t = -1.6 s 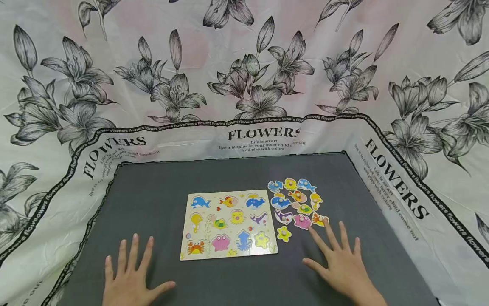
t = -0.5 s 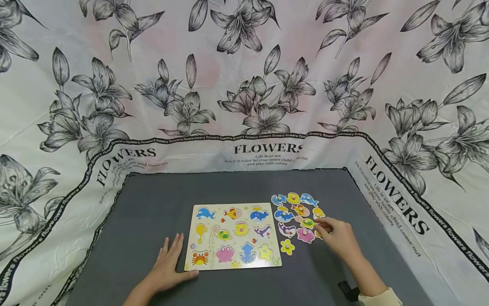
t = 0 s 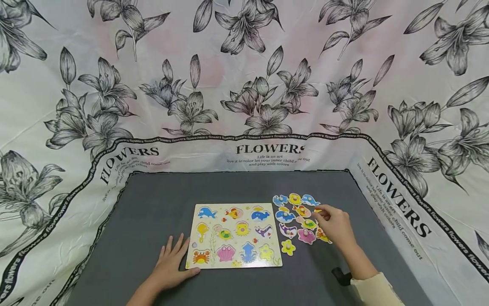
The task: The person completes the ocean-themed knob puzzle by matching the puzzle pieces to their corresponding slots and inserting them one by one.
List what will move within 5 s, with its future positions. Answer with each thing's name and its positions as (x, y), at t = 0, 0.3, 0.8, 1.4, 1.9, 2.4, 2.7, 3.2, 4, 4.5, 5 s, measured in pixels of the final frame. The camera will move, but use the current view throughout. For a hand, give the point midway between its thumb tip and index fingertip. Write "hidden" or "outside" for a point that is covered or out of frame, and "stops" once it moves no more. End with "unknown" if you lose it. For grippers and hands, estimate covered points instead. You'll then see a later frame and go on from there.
light blue dolphin puzzle piece: (309, 200) (309, 200) (309, 200) (309, 200) (309, 200) (309, 200) (309, 200) (309, 200) (306, 199) (306, 197) (298, 194)
right hand: (316, 209) (316, 203) (316, 200) (315, 197) (313, 194) (311, 195) (313, 196) (312, 198) (314, 197) (313, 194) (303, 192)

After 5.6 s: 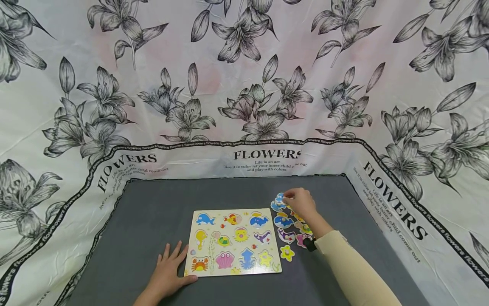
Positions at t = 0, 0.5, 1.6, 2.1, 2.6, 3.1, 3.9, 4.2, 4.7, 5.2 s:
light blue dolphin puzzle piece: (281, 198) (267, 198) (231, 199) (218, 201) (208, 205) (204, 209) (200, 217) stops
right hand: (286, 197) (272, 197) (236, 197) (223, 200) (213, 205) (209, 208) (206, 215) (206, 216) (206, 215) (208, 203)

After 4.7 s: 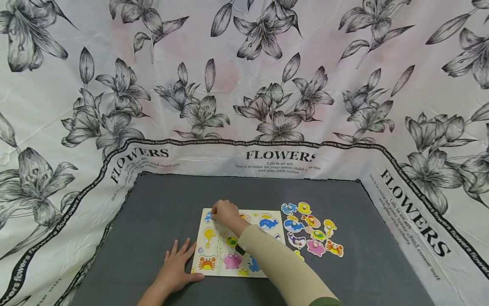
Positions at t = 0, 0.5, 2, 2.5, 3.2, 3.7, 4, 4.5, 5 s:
right hand: (216, 215) (219, 204) (263, 200) (280, 202) (301, 208) (312, 212) (314, 217) (314, 219) (312, 215)

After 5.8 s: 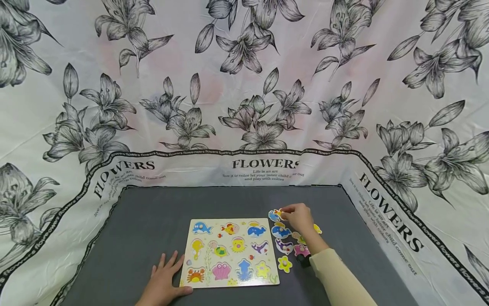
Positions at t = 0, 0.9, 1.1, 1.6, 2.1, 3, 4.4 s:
orange and yellow fish puzzle piece: (281, 213) (261, 210) (256, 210) (244, 212) (234, 219) (227, 228) (230, 228)
right hand: (285, 211) (265, 208) (260, 207) (248, 211) (238, 217) (232, 225) (236, 218)

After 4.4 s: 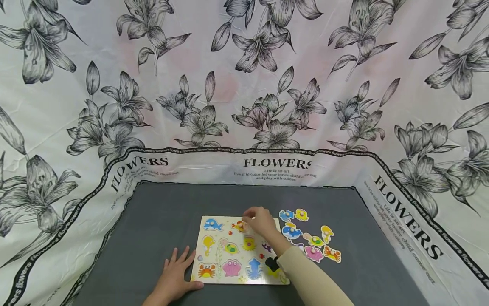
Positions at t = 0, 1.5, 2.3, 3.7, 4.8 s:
blue spouting whale puzzle piece: (289, 232) (289, 232) (289, 232) (289, 230) (273, 221)
right hand: (247, 216) (278, 210) (293, 221) (293, 226) (277, 219)

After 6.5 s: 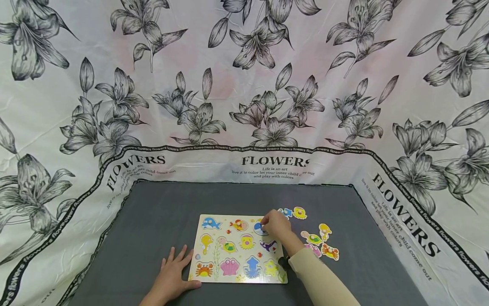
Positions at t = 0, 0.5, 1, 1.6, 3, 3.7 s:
right hand: (265, 225) (265, 225) (265, 226) (267, 225) (295, 215) (320, 217)

